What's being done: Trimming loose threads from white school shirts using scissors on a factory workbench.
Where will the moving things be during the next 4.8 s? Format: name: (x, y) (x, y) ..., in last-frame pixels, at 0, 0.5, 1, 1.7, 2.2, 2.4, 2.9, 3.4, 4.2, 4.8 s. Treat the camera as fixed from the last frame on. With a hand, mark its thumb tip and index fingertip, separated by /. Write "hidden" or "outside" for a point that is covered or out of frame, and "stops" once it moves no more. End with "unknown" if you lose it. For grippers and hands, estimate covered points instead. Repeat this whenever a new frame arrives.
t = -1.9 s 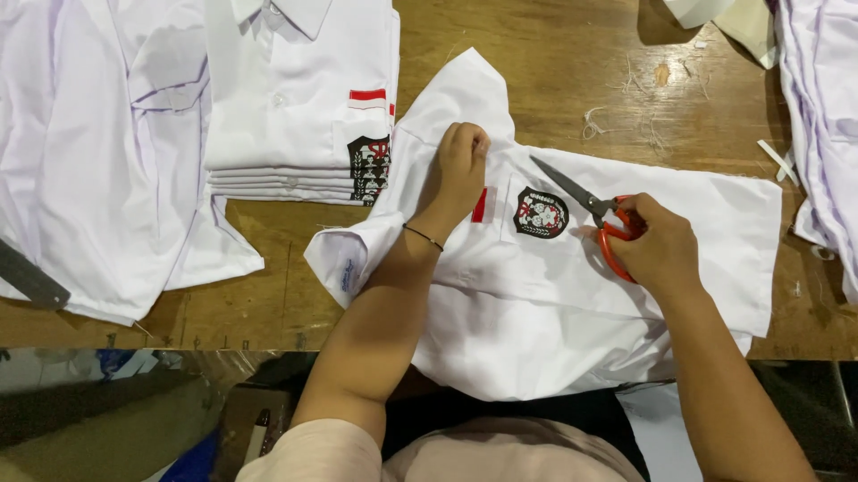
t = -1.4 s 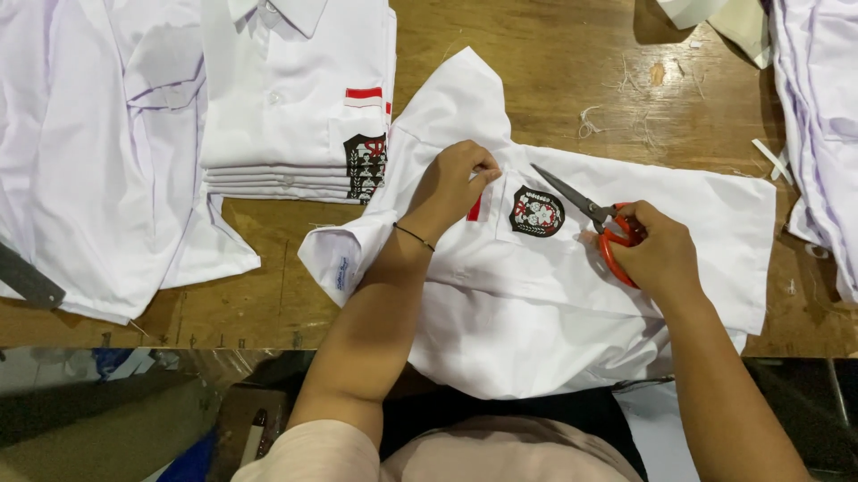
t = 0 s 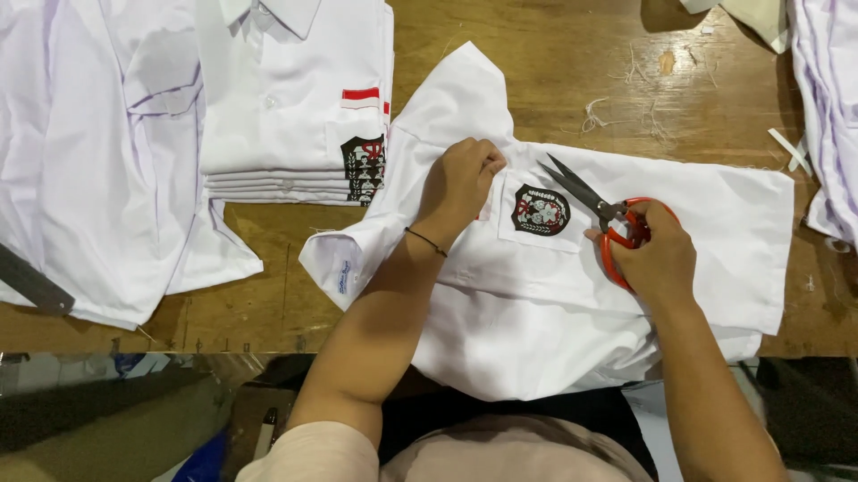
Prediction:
red-handled scissors: (606, 212) (642, 207) (645, 207) (703, 133) (681, 107) (668, 115) (672, 117) (669, 126) (659, 129) (654, 136)
left hand: (503, 164)/(498, 165) (540, 123)/(550, 116) (558, 143)/(551, 142) (545, 111)/(532, 124) (589, 161)/(584, 142) (590, 161)/(586, 146) (603, 166)/(597, 162) (603, 167)/(608, 164) (527, 105)/(536, 81) (550, 133)/(545, 133)
right hand: (608, 243)/(626, 215) (631, 232)/(658, 213) (630, 230)/(666, 212) (671, 159)/(716, 148) (662, 112)/(670, 133) (640, 125)/(656, 137) (645, 128)/(661, 141) (640, 165)/(675, 144) (642, 170)/(667, 149) (650, 174)/(667, 152)

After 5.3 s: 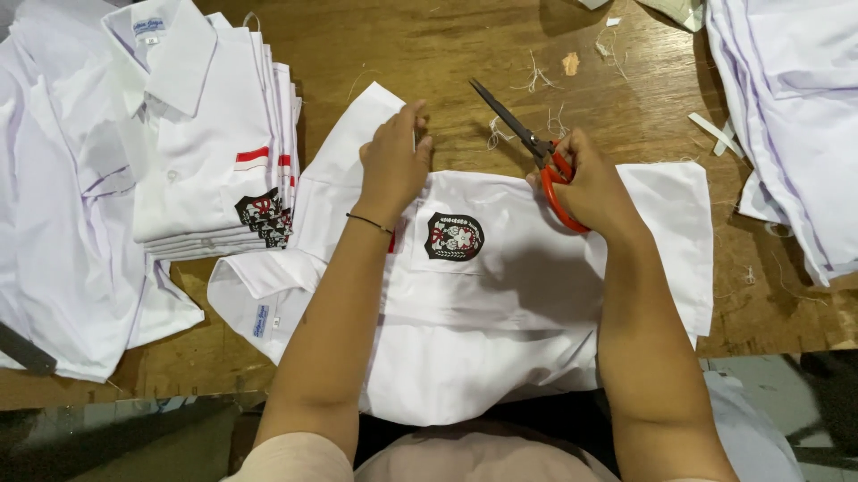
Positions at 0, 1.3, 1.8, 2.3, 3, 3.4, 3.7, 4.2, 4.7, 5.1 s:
red-handled scissors: (539, 149) (676, 178) (669, 187) (671, 197) (670, 196) (668, 197) (670, 197) (672, 198) (743, 180) (749, 185)
white school shirt with badge: (456, 283) (463, 291) (464, 293) (463, 295) (462, 295) (461, 296) (464, 292) stops
left hand: (425, 143)/(422, 106) (604, 212)/(609, 205) (588, 193)/(581, 190) (598, 223)/(598, 205) (600, 211)/(596, 206) (555, 163)/(556, 178) (550, 149)/(548, 158) (602, 212)/(604, 187) (587, 230)/(595, 215) (620, 248)/(608, 239)
right hand: (542, 190)/(555, 166) (654, 218)/(684, 198) (651, 225)/(684, 207) (649, 230)/(670, 210) (643, 228)/(673, 211) (649, 237)/(676, 220) (654, 228)/(678, 211) (635, 231)/(665, 212) (693, 218)/(732, 204) (694, 201)/(736, 200)

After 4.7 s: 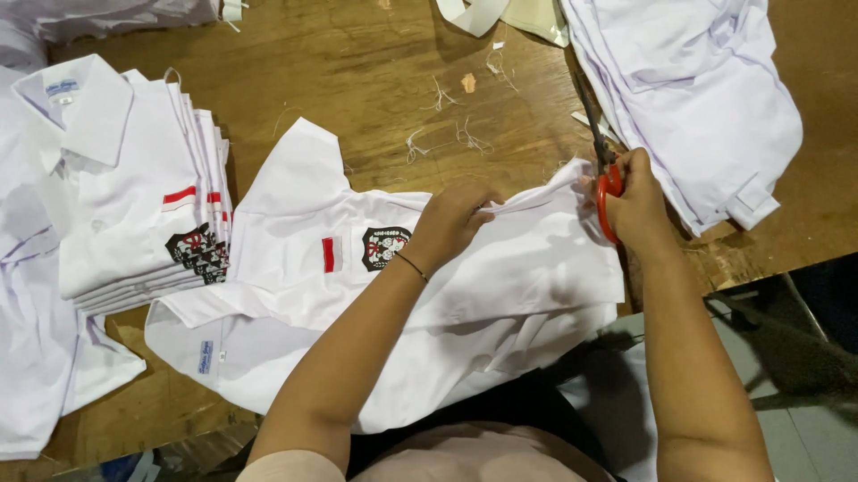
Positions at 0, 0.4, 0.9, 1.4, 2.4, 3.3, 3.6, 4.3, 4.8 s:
red-handled scissors: (602, 154) (611, 158) (622, 175) (627, 180) (614, 173) (461, 151) stops
white school shirt with badge: (402, 292) (402, 290) (402, 292) (399, 293) (400, 293) (387, 297) (386, 297) (363, 290) (360, 288)
left hand: (495, 216)/(498, 202) (520, 225)/(511, 220) (567, 201)/(561, 197) (488, 143)/(491, 156) (523, 194)/(536, 181) (292, 194)/(238, 164) (279, 191)/(238, 162) (273, 230)/(236, 238) (285, 228)/(265, 254)
right hand: (576, 192)/(601, 176) (576, 178)/(608, 173) (586, 194)/(614, 183) (591, 203)/(618, 190) (586, 203)/(616, 185) (473, 178)/(469, 148) (420, 183)/(413, 145) (314, 220)/(312, 206) (343, 169)/(343, 172)

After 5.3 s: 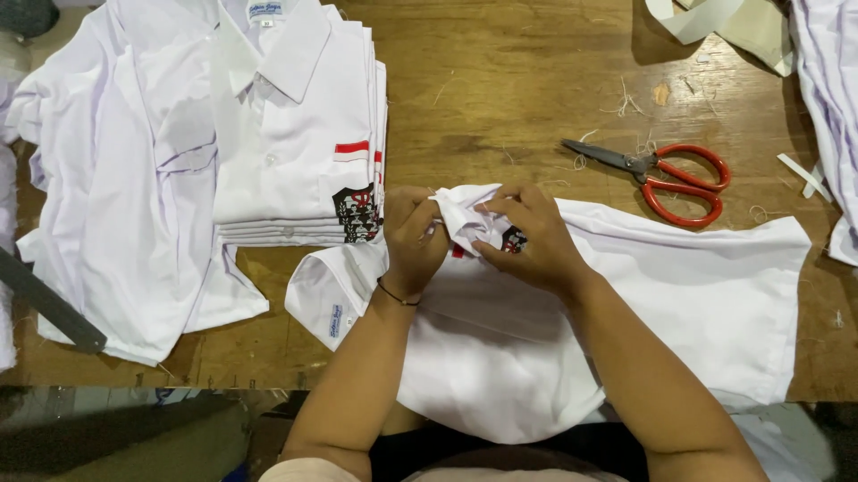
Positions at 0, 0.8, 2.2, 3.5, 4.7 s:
left hand: (440, 194)/(438, 225) (467, 213)/(451, 212) (440, 198)/(445, 183) (462, 213)/(452, 183) (463, 201)/(454, 203)
right hand: (471, 240)/(478, 206) (529, 198)/(535, 203) (536, 192)/(536, 201) (463, 242)/(469, 250) (477, 242)/(501, 189)

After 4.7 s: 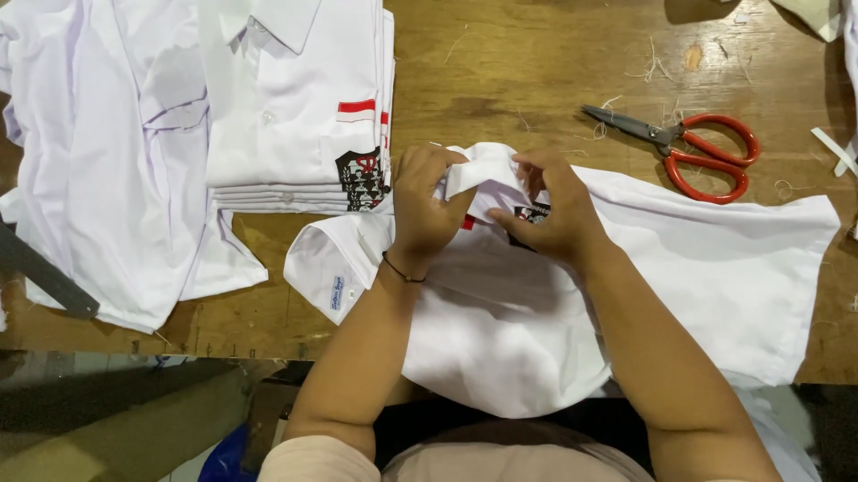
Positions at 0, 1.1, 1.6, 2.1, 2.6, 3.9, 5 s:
red-handled scissors: (664, 137) (664, 137) (664, 137) (664, 137) (668, 141) (634, 163) (619, 181)
white school shirt with badge: (535, 274) (541, 276) (549, 283) (547, 290) (542, 294) (528, 292) (525, 293)
left hand: (480, 168)/(469, 169) (468, 178)/(509, 174) (545, 191)/(538, 119) (536, 174)/(538, 157) (512, 158)/(520, 149) (501, 166)/(505, 152) (515, 186)/(527, 173)
right hand: (491, 213)/(520, 156) (537, 185)/(559, 138) (545, 175)/(575, 130) (543, 187)/(564, 139) (697, 187)/(717, 144) (675, 195)/(679, 139) (650, 196)/(729, 169)

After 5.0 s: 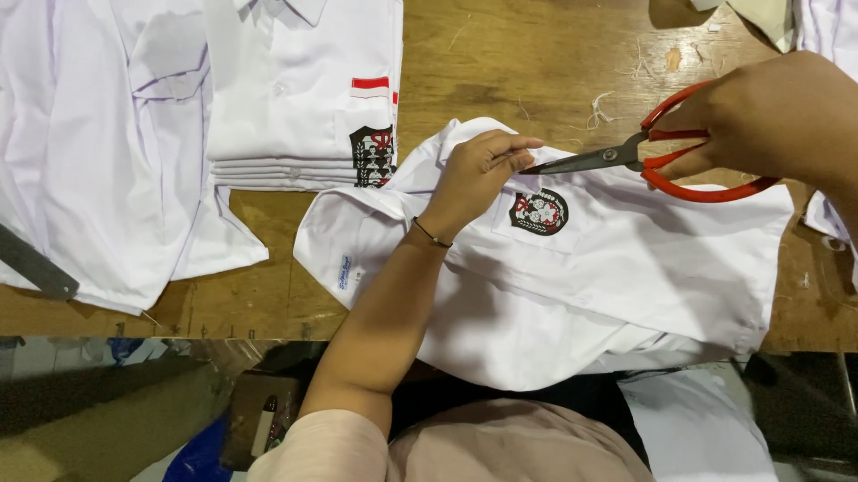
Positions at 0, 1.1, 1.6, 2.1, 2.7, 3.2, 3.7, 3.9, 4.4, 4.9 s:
red-handled scissors: (622, 155) (671, 121) stops
white school shirt with badge: (536, 258) (534, 254) (534, 254) (536, 252) (537, 249) (541, 245) stops
left hand: (530, 156)/(541, 144) (444, 101)/(449, 93) (463, 107)/(455, 84) (438, 102)/(460, 81) (500, 135)/(491, 91) (466, 136)/(483, 121) (473, 120)/(507, 105) (477, 121)/(499, 90) (486, 137)/(502, 94) (513, 173)/(531, 96)
right hand: (652, 168)/(720, 143) (680, 143)/(692, 121) (677, 142)/(691, 120) (504, 147)/(498, 122) (546, 115)/(546, 108) (572, 123)/(564, 114) (573, 128)/(588, 131) (555, 132)/(560, 131) (559, 130)/(565, 127) (563, 129)/(584, 123)

